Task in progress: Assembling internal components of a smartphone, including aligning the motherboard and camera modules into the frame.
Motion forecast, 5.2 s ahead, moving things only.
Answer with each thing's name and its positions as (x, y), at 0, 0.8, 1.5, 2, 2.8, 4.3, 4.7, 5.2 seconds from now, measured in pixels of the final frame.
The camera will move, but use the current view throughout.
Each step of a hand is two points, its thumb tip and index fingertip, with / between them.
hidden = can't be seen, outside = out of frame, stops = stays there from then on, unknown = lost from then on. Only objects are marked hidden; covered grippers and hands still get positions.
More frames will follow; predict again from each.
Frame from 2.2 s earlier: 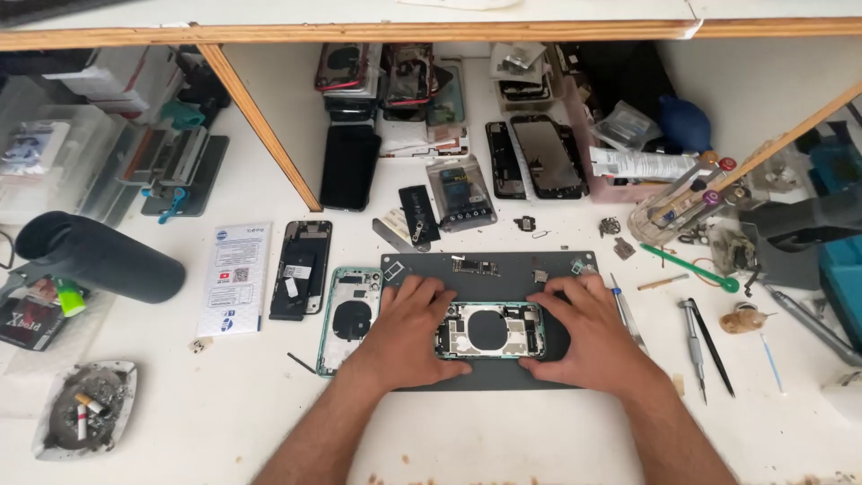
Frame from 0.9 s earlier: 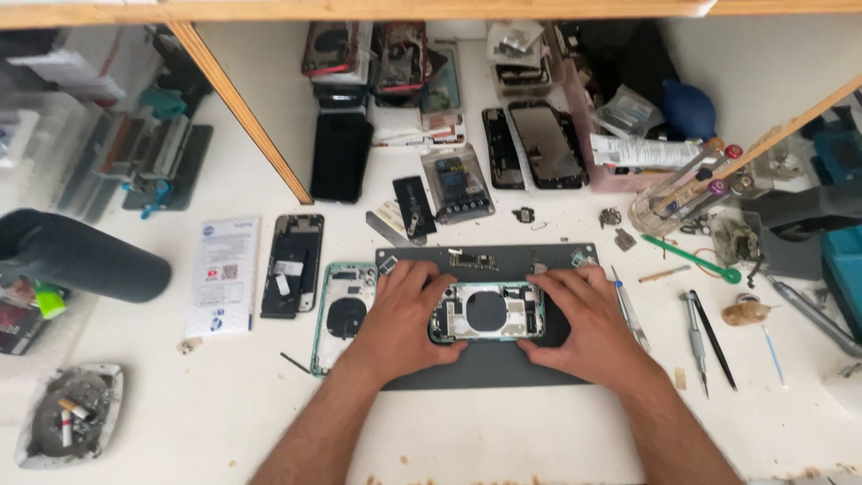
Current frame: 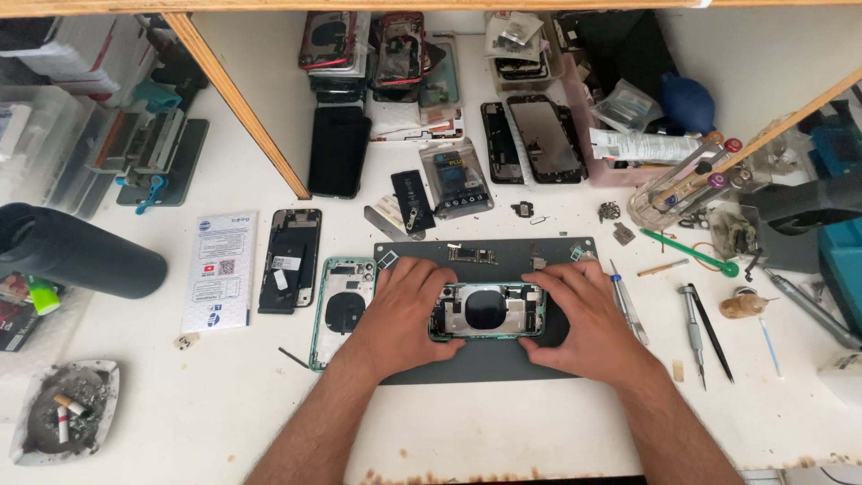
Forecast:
left hand: (450, 340)/(454, 279) (456, 346)/(448, 287) (457, 344)/(447, 285) (344, 323)/(301, 296) (408, 288)/(419, 277) (412, 300)/(419, 291) stops
right hand: (527, 344)/(524, 278) (524, 343)/(524, 280) (638, 257)/(641, 245) (648, 260)/(647, 249) (517, 269)/(511, 253) (437, 224)/(431, 210) (438, 223)/(432, 214) (430, 219)/(429, 211)

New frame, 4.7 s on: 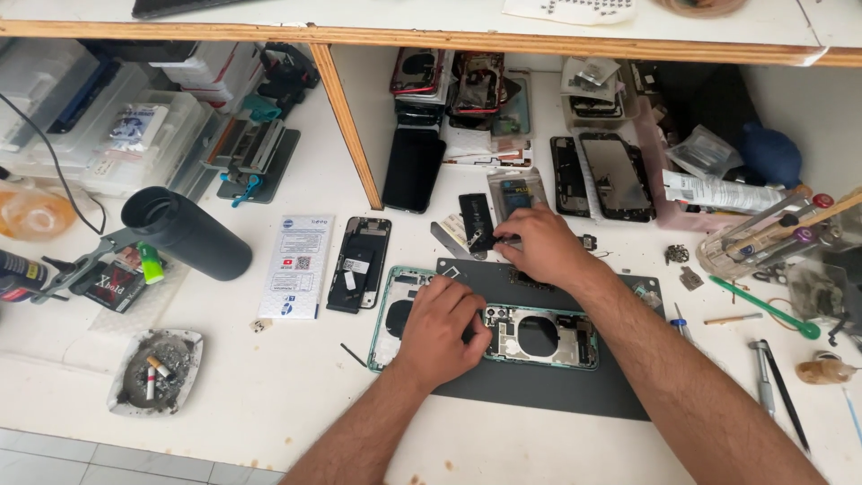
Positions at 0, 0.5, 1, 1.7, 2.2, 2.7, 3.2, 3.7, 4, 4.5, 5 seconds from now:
small camera module with flex cables: (478, 237) (480, 237) (531, 240) (521, 318) (514, 317) (507, 319) (506, 317) (508, 316) (508, 313) (522, 302) (522, 302)
left hand: (475, 316)/(482, 308) (475, 315)/(482, 309) (467, 310)/(481, 302) (464, 322)/(481, 313) (465, 323)/(482, 313) (464, 324)/(483, 311) (464, 324)/(483, 312) (465, 324)/(484, 311) (466, 323)/(484, 312) (465, 319)/(480, 306) (512, 337)/(512, 296)
right hand: (503, 246)/(497, 236) (496, 242)/(495, 234) (544, 246)/(541, 240) (530, 324)/(524, 318) (518, 324)/(513, 317) (516, 322)/(510, 318) (516, 324)/(510, 318) (514, 323)/(508, 318) (513, 323)/(508, 313) (527, 368)/(529, 305) (529, 373)/(556, 301)

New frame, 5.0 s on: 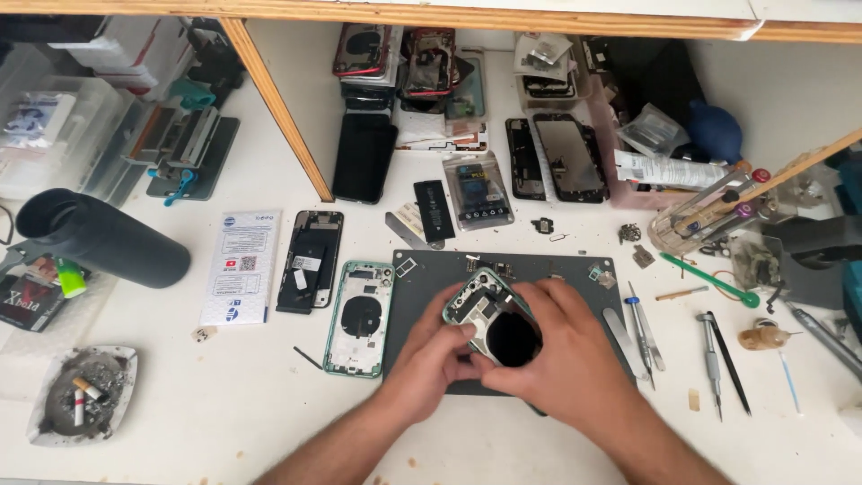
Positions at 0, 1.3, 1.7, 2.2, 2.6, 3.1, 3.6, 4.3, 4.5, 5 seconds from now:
small camera module with flex cables: (470, 292) (482, 256) (487, 256) (490, 256) (493, 256) (496, 256) (501, 252) (538, 247) stops
left hand: (469, 329)/(470, 285) (490, 280)/(504, 286) (492, 277)/(507, 284) (492, 278)/(502, 291) (493, 275)/(510, 276) (496, 275)/(512, 271) (492, 278)/(511, 274) (489, 311)/(508, 277) (488, 311)/(508, 278) (491, 308)/(506, 297)
right hand: (487, 364)/(512, 289) (513, 276)/(513, 268) (513, 278)/(509, 268) (510, 279)/(506, 267) (519, 277)/(508, 268) (522, 277)/(507, 269) (520, 276)/(514, 266) (546, 274)/(547, 263) (547, 273)/(548, 260) (551, 272)/(554, 261)

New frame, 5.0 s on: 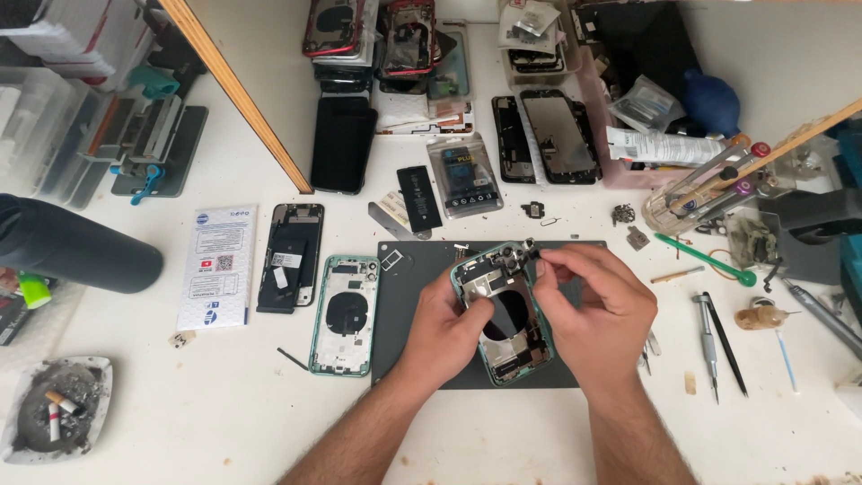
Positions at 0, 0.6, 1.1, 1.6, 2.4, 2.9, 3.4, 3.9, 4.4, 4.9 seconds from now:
mint green phone housing with components: (504, 314) (462, 282) (426, 344) (427, 349) (423, 352) (442, 347) (493, 315) (512, 320) stops
small camera module with flex cables: (523, 251) (570, 239) (544, 284) (536, 286) (527, 290) (529, 290) (585, 266) (516, 274) (501, 269) (505, 268)
left hand: (479, 302)/(494, 290) (451, 268)/(456, 247) (438, 295)/(460, 319) (443, 303)/(460, 326) (444, 323)/(459, 343) (452, 307)/(472, 317) (465, 280)/(483, 260) (471, 279)/(503, 267) stops
right hand: (540, 264)/(543, 252) (583, 257)/(584, 244) (566, 296)/(563, 288) (558, 297)/(555, 287) (548, 299)/(545, 292) (551, 298)/(548, 291) (603, 282)/(604, 271) (541, 285)/(540, 278) (526, 282)/(524, 276) (526, 282)/(525, 276)

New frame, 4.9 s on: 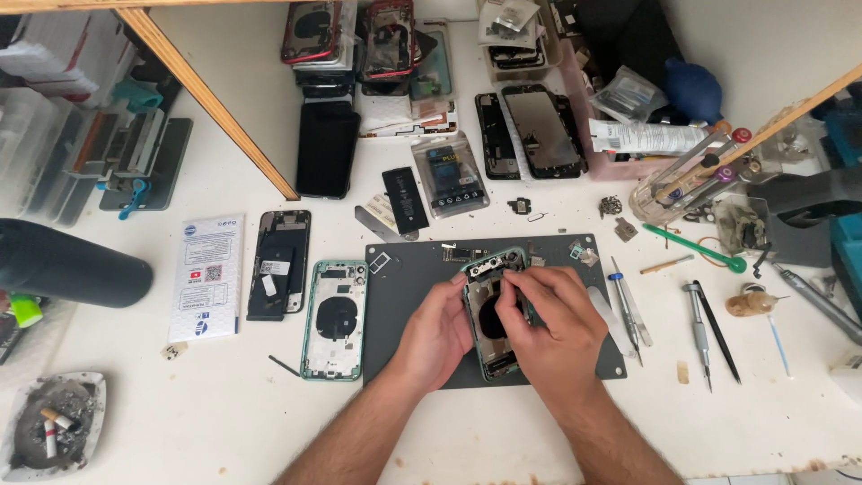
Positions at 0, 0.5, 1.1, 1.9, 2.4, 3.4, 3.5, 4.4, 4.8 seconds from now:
left hand: (460, 278)/(492, 269) (461, 279)/(494, 271) (461, 277)/(485, 263) (474, 280)/(497, 286) (488, 282)/(487, 312) (487, 277)/(489, 320) (486, 275)/(487, 320) (480, 284)/(476, 329) (479, 285)/(478, 330)

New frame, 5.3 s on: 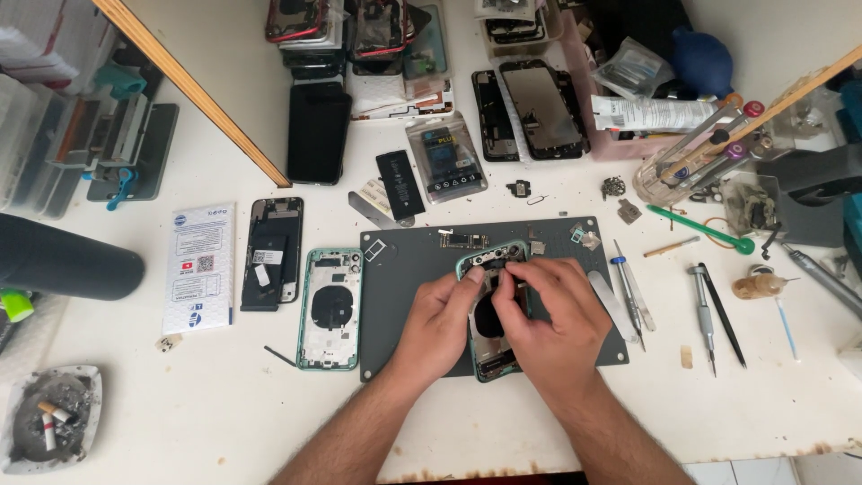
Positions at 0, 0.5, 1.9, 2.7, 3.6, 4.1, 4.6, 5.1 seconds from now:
left hand: (475, 272)/(472, 318) (476, 271)/(474, 317) (476, 272)/(475, 322) (480, 279)/(480, 324) (477, 277)/(474, 320) (476, 277)/(452, 318) (473, 275)/(446, 313) (473, 272)/(464, 315)
right hand: (509, 269)/(508, 264) (505, 270)/(509, 263) (511, 268)/(505, 262) (503, 271)/(491, 264) (502, 271)/(485, 263) (502, 272)/(507, 263) (506, 272)/(505, 266) (523, 278)/(543, 247)

